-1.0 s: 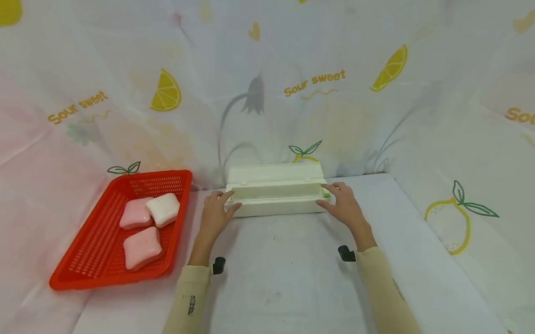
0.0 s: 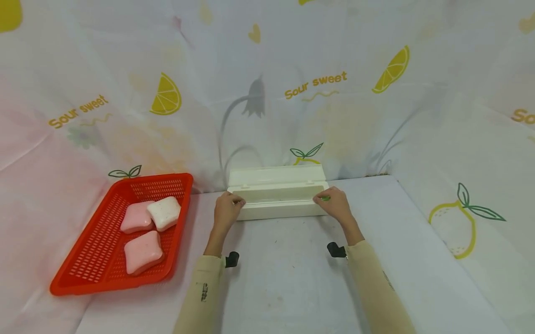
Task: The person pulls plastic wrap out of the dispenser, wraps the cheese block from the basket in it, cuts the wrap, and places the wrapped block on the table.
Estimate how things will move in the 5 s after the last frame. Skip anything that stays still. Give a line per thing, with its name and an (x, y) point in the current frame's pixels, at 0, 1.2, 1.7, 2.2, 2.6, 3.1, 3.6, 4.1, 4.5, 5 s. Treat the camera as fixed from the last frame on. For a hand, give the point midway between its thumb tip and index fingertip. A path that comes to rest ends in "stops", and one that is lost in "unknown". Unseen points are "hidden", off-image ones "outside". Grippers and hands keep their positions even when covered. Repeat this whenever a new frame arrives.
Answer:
clear plastic wrap sheet: (278, 200) (278, 192) (279, 188) (279, 184) (279, 181) (279, 174) (279, 168) (280, 167) (278, 174) (274, 211)
left hand: (240, 203) (237, 188) (233, 181) (230, 174) (226, 163) (216, 147) (207, 135) (193, 134) (190, 153) (197, 208)
right hand: (312, 199) (313, 182) (315, 174) (317, 165) (320, 153) (327, 137) (335, 121) (348, 114) (350, 131) (333, 224)

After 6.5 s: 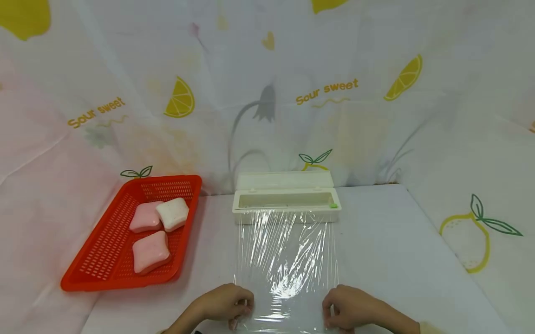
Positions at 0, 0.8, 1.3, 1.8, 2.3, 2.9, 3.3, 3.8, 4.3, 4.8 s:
left hand: (245, 317) (240, 308) (191, 241) (168, 213) (168, 206) (169, 215) (168, 214) (166, 214) (158, 214) (163, 216)

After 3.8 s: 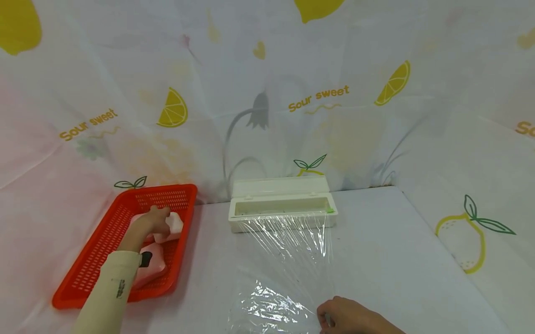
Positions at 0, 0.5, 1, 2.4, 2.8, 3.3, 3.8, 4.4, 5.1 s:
white cheese block: (170, 225) (163, 223) (164, 220) (255, 251) (276, 265) (286, 275) stops
left hand: (161, 223) (152, 224) (158, 226) (246, 257) (268, 271) (278, 279) (277, 279) (248, 326) outside

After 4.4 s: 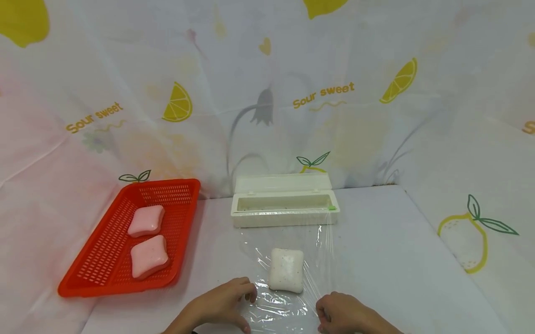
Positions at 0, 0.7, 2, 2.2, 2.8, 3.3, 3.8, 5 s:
white cheese block: (287, 270) (287, 270) (287, 270) (287, 270) (287, 270) (287, 270) (289, 264) (288, 253)
clear plastic wrap sheet: (286, 274) (286, 274) (286, 256) (287, 256) (287, 257) (287, 255) (288, 255) (288, 247)
left hand: (249, 319) (242, 329) (245, 260) (248, 258) (250, 265) (247, 255) (268, 270) (272, 255)
right hand: (318, 330) (319, 330) (321, 258) (321, 255) (317, 261) (320, 253) (302, 268) (295, 256)

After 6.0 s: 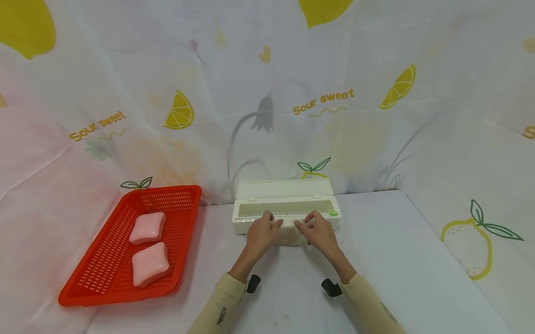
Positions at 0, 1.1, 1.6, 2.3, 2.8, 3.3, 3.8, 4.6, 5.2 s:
left hand: (273, 222) (274, 220) (308, 212) (328, 214) (322, 218) (320, 217) (320, 215) (331, 214) (326, 215)
right hand: (296, 224) (324, 213) stops

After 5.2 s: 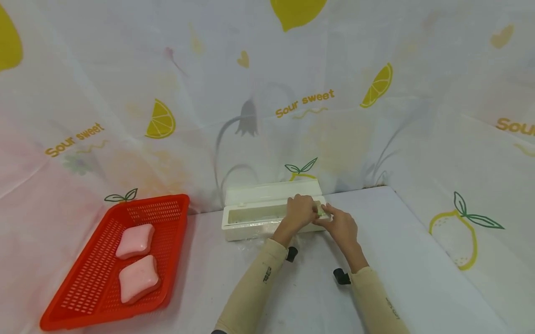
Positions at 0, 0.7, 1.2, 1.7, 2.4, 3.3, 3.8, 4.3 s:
white cheese block: (269, 231) (269, 231) (269, 231) (269, 231) (269, 231) (269, 231) (265, 238) (265, 264)
clear plastic wrap sheet: (268, 233) (268, 233) (268, 233) (268, 233) (268, 233) (260, 234) (262, 235) (259, 263)
small green slide cutter: (318, 216) (308, 215) (284, 216) (225, 224) stops
left hand: (315, 215) (304, 217) (282, 219) unknown
right hand: (315, 214) (315, 214) (313, 213) (315, 212) (314, 213) (309, 220) (306, 223) (294, 237)

